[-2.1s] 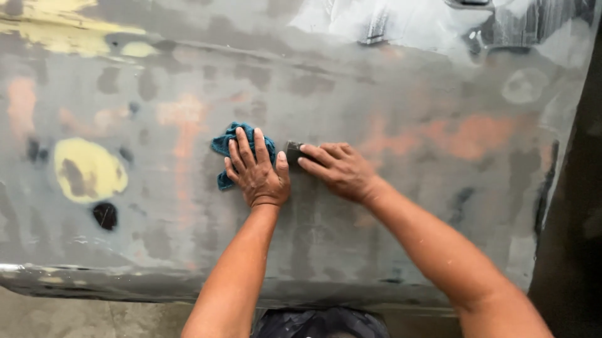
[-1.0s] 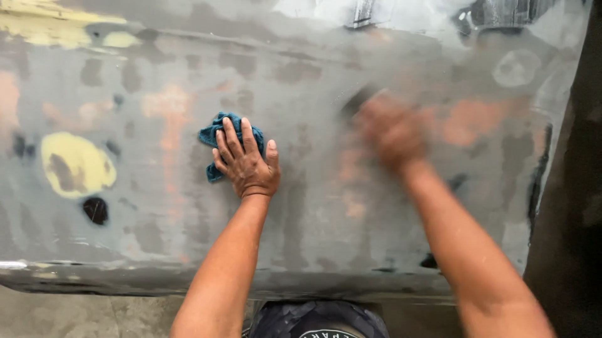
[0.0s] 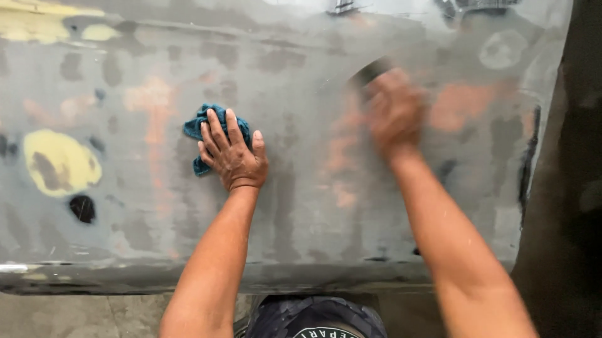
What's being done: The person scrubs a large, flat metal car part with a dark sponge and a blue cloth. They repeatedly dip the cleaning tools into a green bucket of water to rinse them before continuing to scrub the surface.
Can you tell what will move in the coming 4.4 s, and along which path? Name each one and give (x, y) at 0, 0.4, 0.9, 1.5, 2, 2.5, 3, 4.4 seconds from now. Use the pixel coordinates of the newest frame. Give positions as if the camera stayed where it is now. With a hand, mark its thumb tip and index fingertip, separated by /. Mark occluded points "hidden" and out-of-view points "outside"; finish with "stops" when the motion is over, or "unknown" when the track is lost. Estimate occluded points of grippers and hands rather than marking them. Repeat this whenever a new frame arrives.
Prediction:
dark rectangular sponge: (374, 77) (303, 109) (314, 91) (383, 65) (390, 73) (404, 77) (437, 74) (331, 126)
right hand: (376, 99)/(373, 87) (324, 128)/(305, 117) (331, 109)/(317, 97) (374, 85)/(378, 66) (375, 97)/(376, 78) (389, 98)/(394, 80) (412, 90)/(416, 76) (349, 143)/(333, 134)

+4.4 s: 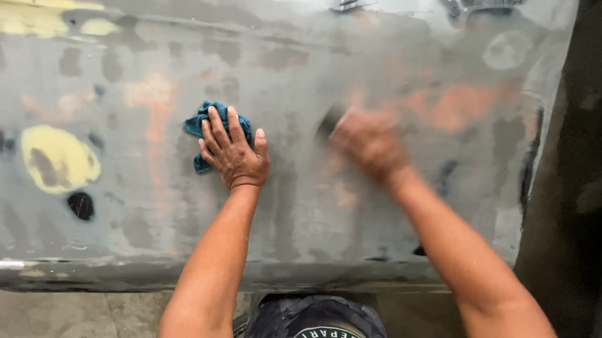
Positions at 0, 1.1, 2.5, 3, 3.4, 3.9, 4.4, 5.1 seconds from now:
dark rectangular sponge: (336, 124) (409, 64) (428, 87) (428, 88) (428, 87) (445, 92) (443, 92) (386, 176)
blue cloth: (215, 131) (213, 131) (354, 172) (328, 125) (234, 97) (347, 162) (344, 142) (341, 233)
left hand: (259, 132)/(230, 108) (259, 132)/(228, 108) (366, 211)/(381, 189) (352, 161)/(358, 131) (267, 109)/(252, 79) (352, 194)/(372, 170) (369, 169)/(374, 137) (354, 260)/(356, 228)
right hand: (353, 142)/(338, 132) (394, 88)/(399, 68) (409, 115)/(433, 88) (403, 115)/(432, 88) (403, 114)/(430, 86) (419, 116)/(443, 94) (407, 114)/(441, 91) (378, 192)/(384, 171)

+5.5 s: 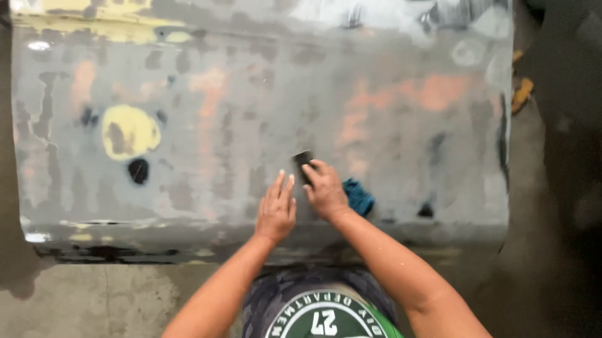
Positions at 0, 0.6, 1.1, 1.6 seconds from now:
dark rectangular sponge: (305, 166) (265, 195) (279, 202) (253, 206)
blue cloth: (357, 198) (343, 197) (400, 162) (344, 194)
left hand: (295, 199)/(294, 176) (286, 221)/(275, 191) (297, 231)/(287, 200) (275, 227)/(258, 198)
right hand: (308, 187)/(308, 165) (327, 216)/(334, 191) (369, 179)/(387, 153) (336, 218)/(333, 191)

